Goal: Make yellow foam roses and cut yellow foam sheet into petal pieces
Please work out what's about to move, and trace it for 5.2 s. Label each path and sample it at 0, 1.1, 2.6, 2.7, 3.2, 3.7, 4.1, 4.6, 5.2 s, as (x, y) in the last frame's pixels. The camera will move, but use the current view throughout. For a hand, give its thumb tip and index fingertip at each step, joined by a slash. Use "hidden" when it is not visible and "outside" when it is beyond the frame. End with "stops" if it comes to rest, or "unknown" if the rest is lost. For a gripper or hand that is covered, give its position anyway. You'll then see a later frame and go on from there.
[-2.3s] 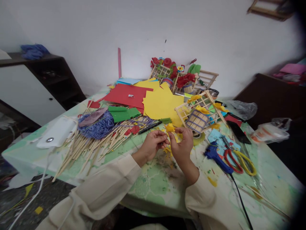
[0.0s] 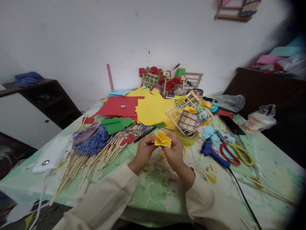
yellow foam rose on a stick: (163, 139) (148, 134) (149, 134) (150, 135) (153, 135) (156, 126) (166, 123) (160, 128) (162, 137)
left hand: (162, 143)/(161, 141) (152, 136)/(151, 133) (158, 140)/(153, 136) (159, 141)/(154, 136) (161, 142)/(157, 141) (161, 141)/(158, 138) (158, 137)/(152, 138) (162, 142)/(164, 142) (152, 141)/(158, 138)
right hand: (160, 141)/(161, 141) (161, 139)/(160, 141) (163, 142)/(164, 148) (163, 142)/(165, 149) (158, 142)/(158, 147) (161, 138)/(161, 142) (166, 137)/(166, 140) (160, 140)/(160, 141) (167, 136)/(164, 134)

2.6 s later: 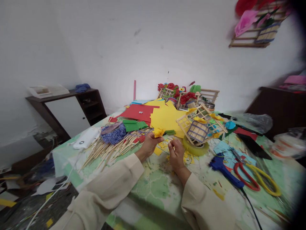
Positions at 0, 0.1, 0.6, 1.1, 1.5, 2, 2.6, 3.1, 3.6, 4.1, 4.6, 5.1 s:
yellow foam rose on a stick: (159, 133) (159, 134) (162, 135) (166, 128) (174, 126) (169, 130) (170, 140) (176, 138) (174, 139) (169, 129) (159, 126) (144, 117)
left hand: (165, 139)/(162, 136) (166, 140)/(162, 137) (167, 142)/(164, 141) (168, 141)/(165, 139) (166, 137)/(161, 138) (169, 142)/(171, 143) (161, 141)/(166, 140) (168, 143)/(168, 143) (169, 144)/(169, 145) (169, 141)/(167, 141) (165, 137)/(162, 138) (154, 128)/(151, 127)
right hand: (170, 143)/(170, 149) (170, 143)/(171, 150) (166, 143)/(165, 147) (169, 140)/(168, 144) (173, 138)/(173, 142) (168, 140)/(168, 142) (174, 140)/(172, 139) (173, 142)/(172, 141) (174, 141)/(173, 146) (170, 140)/(169, 139) (171, 140)/(171, 142) (190, 140)/(186, 139)

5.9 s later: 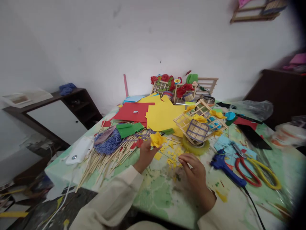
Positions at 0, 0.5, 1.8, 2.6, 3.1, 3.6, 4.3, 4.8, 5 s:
yellow foam rose on a stick: (157, 139) (180, 158) (172, 148) (173, 150) (175, 159) (164, 138) (149, 125) (177, 120) (189, 119)
left hand: (162, 146)/(159, 146) (174, 164)/(175, 164) (171, 156)/(167, 156) (177, 165)/(177, 169) (178, 167)/(177, 170) (164, 148)/(163, 148) (152, 133)/(151, 132) (174, 127)/(174, 128) (181, 123)/(183, 123)
right hand: (180, 160)/(177, 160) (172, 164)/(173, 161) (186, 157)/(182, 158) (179, 166)/(174, 163) (180, 164)/(175, 164) (195, 155)/(194, 166) (183, 157)/(183, 160) (183, 159)/(179, 155) (182, 158)/(178, 156)

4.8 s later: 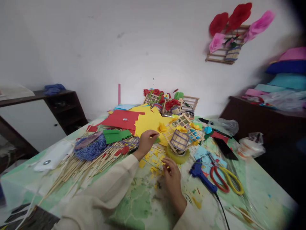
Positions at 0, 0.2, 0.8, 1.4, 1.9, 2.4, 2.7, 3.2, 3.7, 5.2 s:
yellow foam rose on a stick: (162, 128) (172, 128) (185, 134) (150, 132) (134, 132) (135, 132) (136, 134) (136, 135) (135, 136) (137, 125)
yellow foam rose on a stick: (195, 142) (195, 142) (195, 142) (195, 142) (195, 142) (195, 142) (195, 142) (196, 142) (196, 142) (179, 143)
left hand: (159, 135)/(159, 136) (166, 131)/(167, 131) (182, 135)/(185, 133) (151, 140)/(149, 140) (140, 143)/(139, 143) (140, 146)/(139, 145) (140, 148)/(139, 145) (139, 148)/(137, 142) (138, 148)/(137, 142) (138, 142)/(136, 135)
right hand: (165, 165)/(161, 161) (164, 164)/(161, 163) (165, 164)/(160, 164) (166, 165)/(161, 162) (161, 165)/(160, 164) (163, 165)/(162, 164) (194, 152)/(193, 144) (200, 146)/(192, 140) (198, 145)/(192, 139) (188, 137)/(176, 140)

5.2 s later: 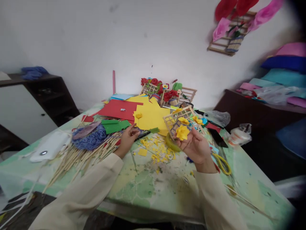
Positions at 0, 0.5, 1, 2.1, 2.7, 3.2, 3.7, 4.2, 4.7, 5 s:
yellow foam rose on a stick: (139, 116) (143, 139) (147, 135) (140, 119) (151, 127) (126, 115) (123, 112) (145, 123) (140, 126) (140, 126)
yellow foam rose on a stick: (182, 132) (155, 135) (156, 133) (148, 125) (157, 134) (137, 117) (130, 111) (148, 130) (147, 135) (147, 135)
left hand: (141, 132)/(138, 125) (148, 140)/(150, 136) (149, 141)/(150, 140) (146, 136)/(144, 135) (151, 145)/(149, 145) (136, 129)/(134, 129) (127, 123)/(126, 123) (137, 133)/(139, 133) (133, 130)/(135, 130) (130, 130)/(132, 130)
right hand: (192, 127)/(180, 130) (163, 133)/(161, 136) (162, 133)/(161, 135) (157, 140)/(156, 141) (153, 142)/(152, 140) (180, 139)/(176, 141) (167, 140)/(165, 142) (147, 147)/(146, 151) (148, 146)/(148, 152) (145, 150)/(146, 156)

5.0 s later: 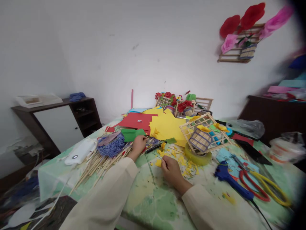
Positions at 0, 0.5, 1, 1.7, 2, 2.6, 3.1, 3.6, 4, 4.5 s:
left hand: (146, 138)/(147, 139) (146, 139)/(147, 138) (169, 154)/(171, 152) (168, 155)/(169, 156) (163, 147)/(163, 148) (167, 152)/(167, 152) (156, 140)/(156, 144) (158, 142)/(157, 145) (144, 126)/(145, 126) (155, 117)/(152, 115)
right hand: (162, 159)/(164, 166) (168, 153)/(165, 159) (170, 152)/(168, 153) (170, 153)/(166, 156) (170, 152)/(165, 152) (175, 150)/(165, 154) (163, 160)/(160, 164) (169, 155)/(168, 160) (170, 154)/(174, 162) (167, 156)/(169, 157)

